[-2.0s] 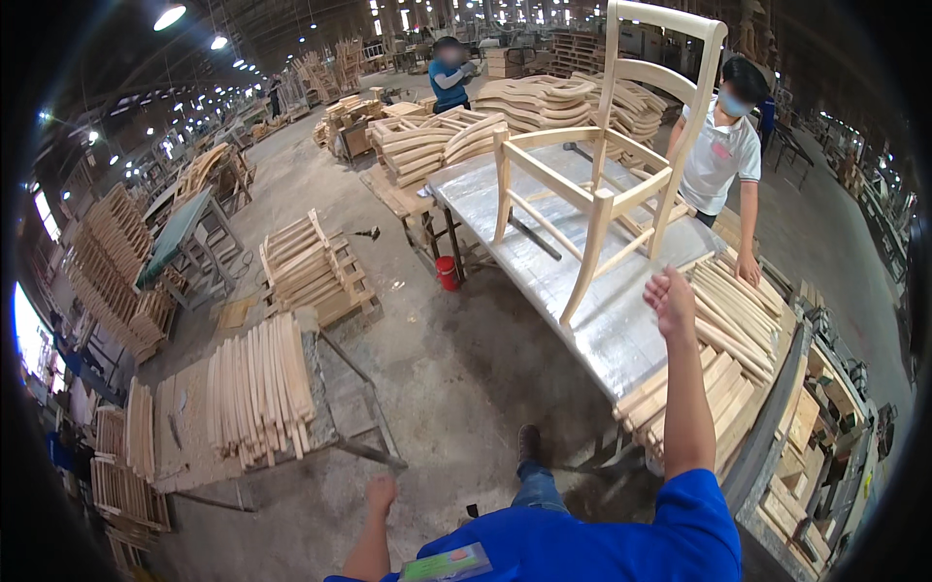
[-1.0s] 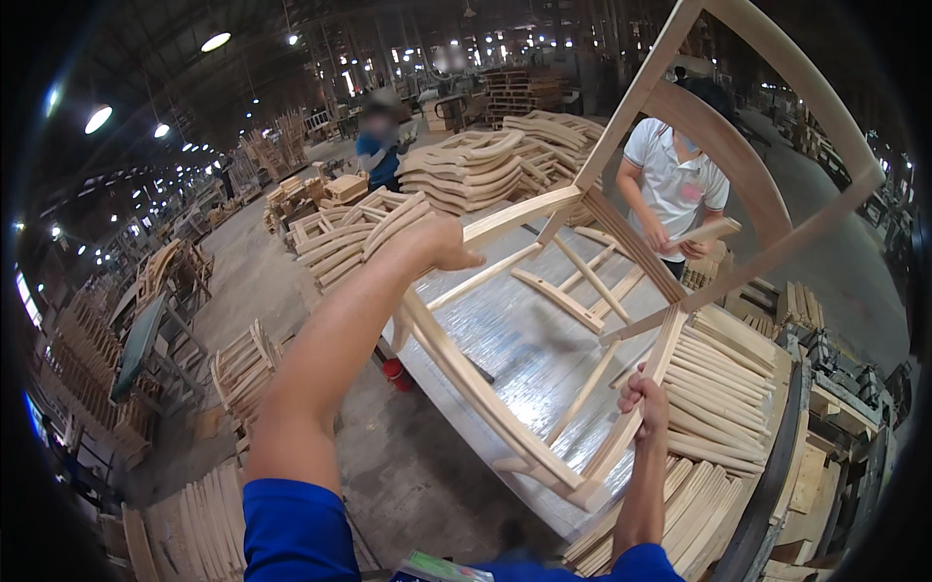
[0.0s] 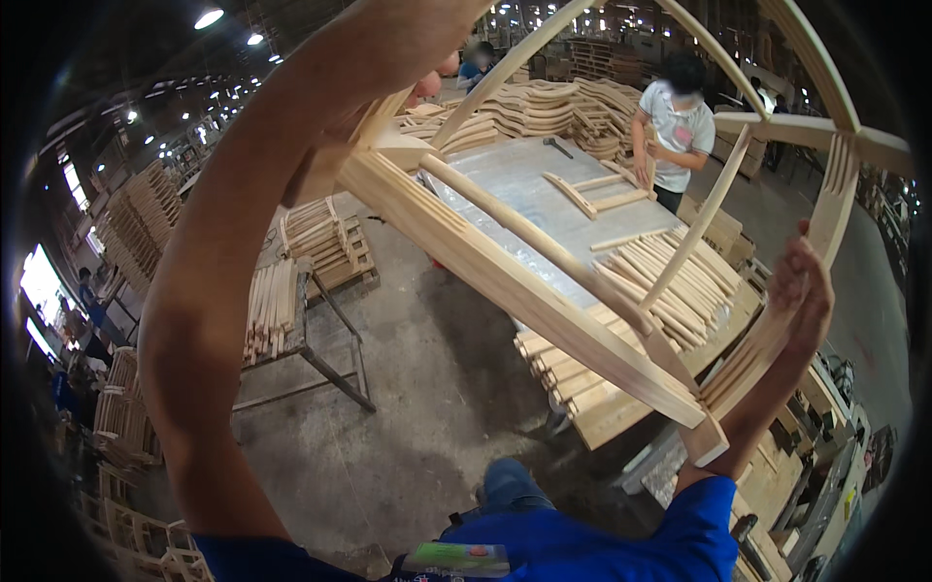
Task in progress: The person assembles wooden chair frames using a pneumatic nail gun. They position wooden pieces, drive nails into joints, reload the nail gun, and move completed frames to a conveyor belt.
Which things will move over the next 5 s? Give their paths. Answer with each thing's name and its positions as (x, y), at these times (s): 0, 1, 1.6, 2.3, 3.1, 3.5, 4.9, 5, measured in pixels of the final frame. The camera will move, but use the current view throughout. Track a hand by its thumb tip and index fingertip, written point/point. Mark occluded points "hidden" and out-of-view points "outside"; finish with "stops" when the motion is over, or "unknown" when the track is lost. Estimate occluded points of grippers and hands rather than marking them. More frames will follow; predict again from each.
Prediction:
wooden chair frame: (626, 204) hidden (869, 455) (861, 433) (803, 433) (800, 436) (789, 444) (784, 446)

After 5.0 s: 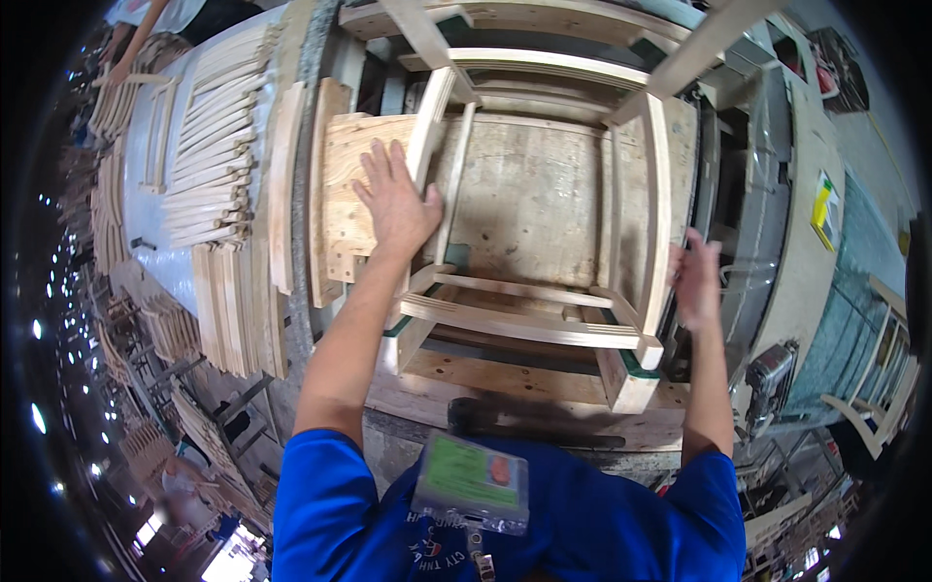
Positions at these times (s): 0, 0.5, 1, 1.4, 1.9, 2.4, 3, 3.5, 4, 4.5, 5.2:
black rubber mallet: (513, 423) (513, 423) (513, 423) (513, 423) (513, 423) (513, 423) (502, 425) (493, 427) (619, 482) (666, 436) (669, 448)
metal valve lever: hidden (733, 433) (733, 433) (722, 427) (722, 426) (722, 424) hidden hidden hidden outside outside
left hand: (429, 188)/(390, 143) (431, 156)/(378, 124) (431, 148)/(382, 116) (434, 146)/(384, 115) (429, 148)/(384, 116) (431, 147)/(384, 114) (419, 142)/(388, 113) (526, 266)/(527, 258) (509, 262)/(506, 258) (535, 267)/(524, 256) (506, 263)/(494, 253)
right hand: (712, 242)/(681, 230) (667, 252)/(629, 250) (683, 274)/(679, 262) (744, 415)/(740, 430) (745, 414)/(740, 427) (745, 411)/(739, 426) (683, 407)/(695, 395) (525, 431)/(516, 416) (640, 469)/(630, 464) (695, 423)/(713, 412) (661, 431)/(655, 430)

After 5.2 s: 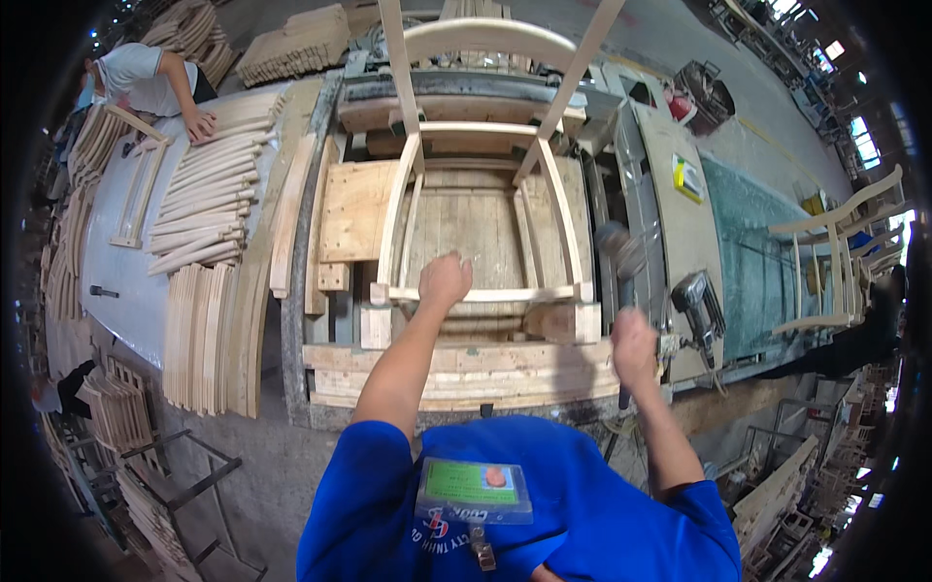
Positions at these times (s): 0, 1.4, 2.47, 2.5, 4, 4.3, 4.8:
black rubber mallet: (625, 284) (477, 398) (375, 359) stops
pneumatic nail gun: (699, 313) (699, 313) (616, 285) (616, 285) (550, 182) (553, 180) (537, 196)
left hand: (468, 260)/(456, 260) (425, 397)/(428, 390) (601, 271)/(616, 272) (600, 271)/(616, 271) (487, 171)/(500, 176) (489, 167)/(502, 171) (478, 183)/(505, 191)
right hand: (620, 314)/(618, 331) (697, 314)/(705, 289) (555, 237)/(562, 256) (552, 239)/(560, 258) (515, 192)/(521, 185) (515, 186)/(527, 177) (522, 207)/(504, 191)

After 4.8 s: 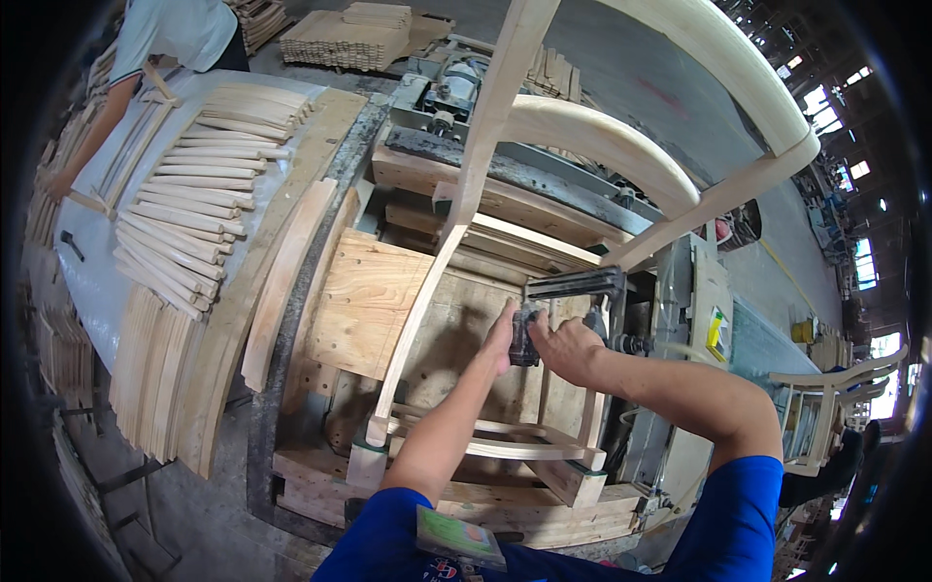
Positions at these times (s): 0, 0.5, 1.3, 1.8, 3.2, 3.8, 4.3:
pneumatic nail gun: (561, 313) (522, 249) (521, 246) (538, 362) (490, 390) (459, 329) (449, 316)
left hand: (509, 298)/(536, 314) (477, 261)/(498, 256) (477, 260)/(503, 253) (504, 387)/(519, 390) (491, 398)/(492, 405) (444, 272)/(425, 252) (440, 272)/(421, 252)
right hand: (557, 354)/(541, 325) (520, 286)/(507, 272) (523, 289)/(510, 269) (540, 348)/(521, 345) (503, 369)/(494, 381) (465, 307)/(457, 321) (453, 289)/(445, 304)

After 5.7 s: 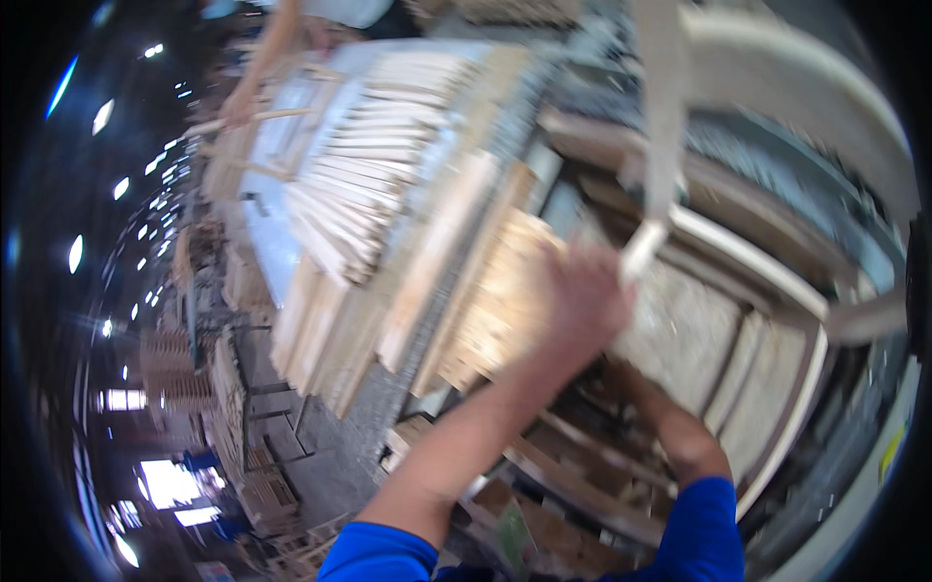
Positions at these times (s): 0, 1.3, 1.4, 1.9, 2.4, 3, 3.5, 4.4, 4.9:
pneumatic nail gun: (590, 381) (715, 352) (714, 354) (714, 351) (664, 356) (701, 412) (697, 411) outside outside
left hand: (627, 284)/(608, 251) (615, 277)/(595, 249) (617, 278)/(596, 250) (618, 275)/(598, 248) (620, 279)/(601, 254) (627, 273)/(611, 244) (628, 274)/(611, 245) (605, 295)/(593, 230) (587, 350)/(566, 294)
right hand: (581, 388)/(587, 358) (732, 330)/(710, 341) (731, 331)/(712, 343) (728, 332)/(715, 338) (679, 347)/(684, 349) (674, 427)/(679, 415) (672, 428)/(674, 416) unknown

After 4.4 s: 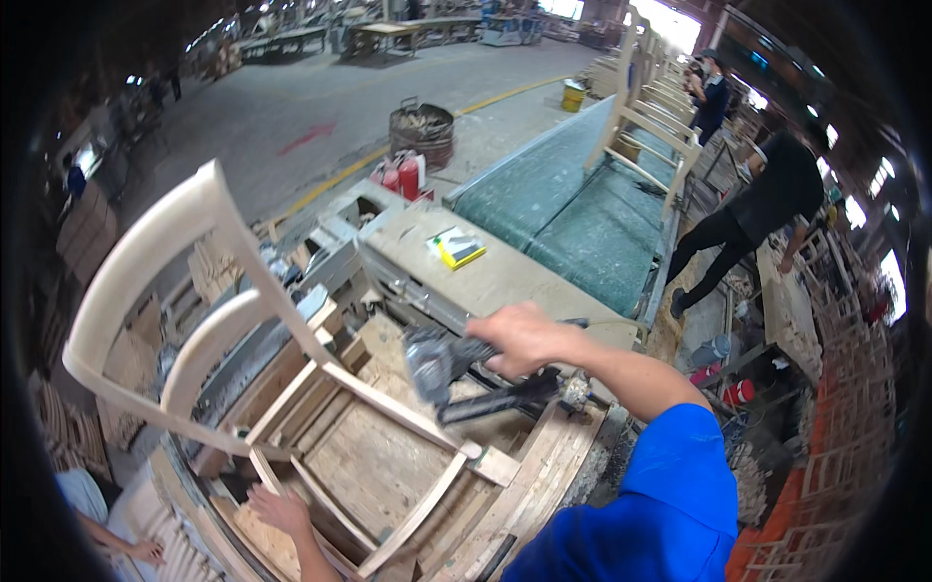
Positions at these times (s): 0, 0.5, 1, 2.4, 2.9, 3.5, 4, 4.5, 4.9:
wooden chair frame: (328, 422) (328, 422) (328, 422) (326, 419) (305, 395) (292, 397) (357, 485) (806, 526) (868, 357)
pneumatic nail gun: (466, 371) (585, 317) (589, 326) (589, 326) (589, 326) (589, 326) (589, 326) hidden hidden
left hand: (288, 492)/(250, 482) (307, 512)/(269, 509) (311, 524)/(269, 511) (310, 525)/(274, 510) (283, 503)/(264, 498) (281, 539)/(233, 528) outside unknown
right hand: (494, 359)/(480, 340) (592, 324)/(586, 314) (592, 374)/(586, 376) (395, 430)/(402, 419) (395, 407)/(401, 390) (463, 422)/(461, 387) (767, 465)/(714, 451) unknown

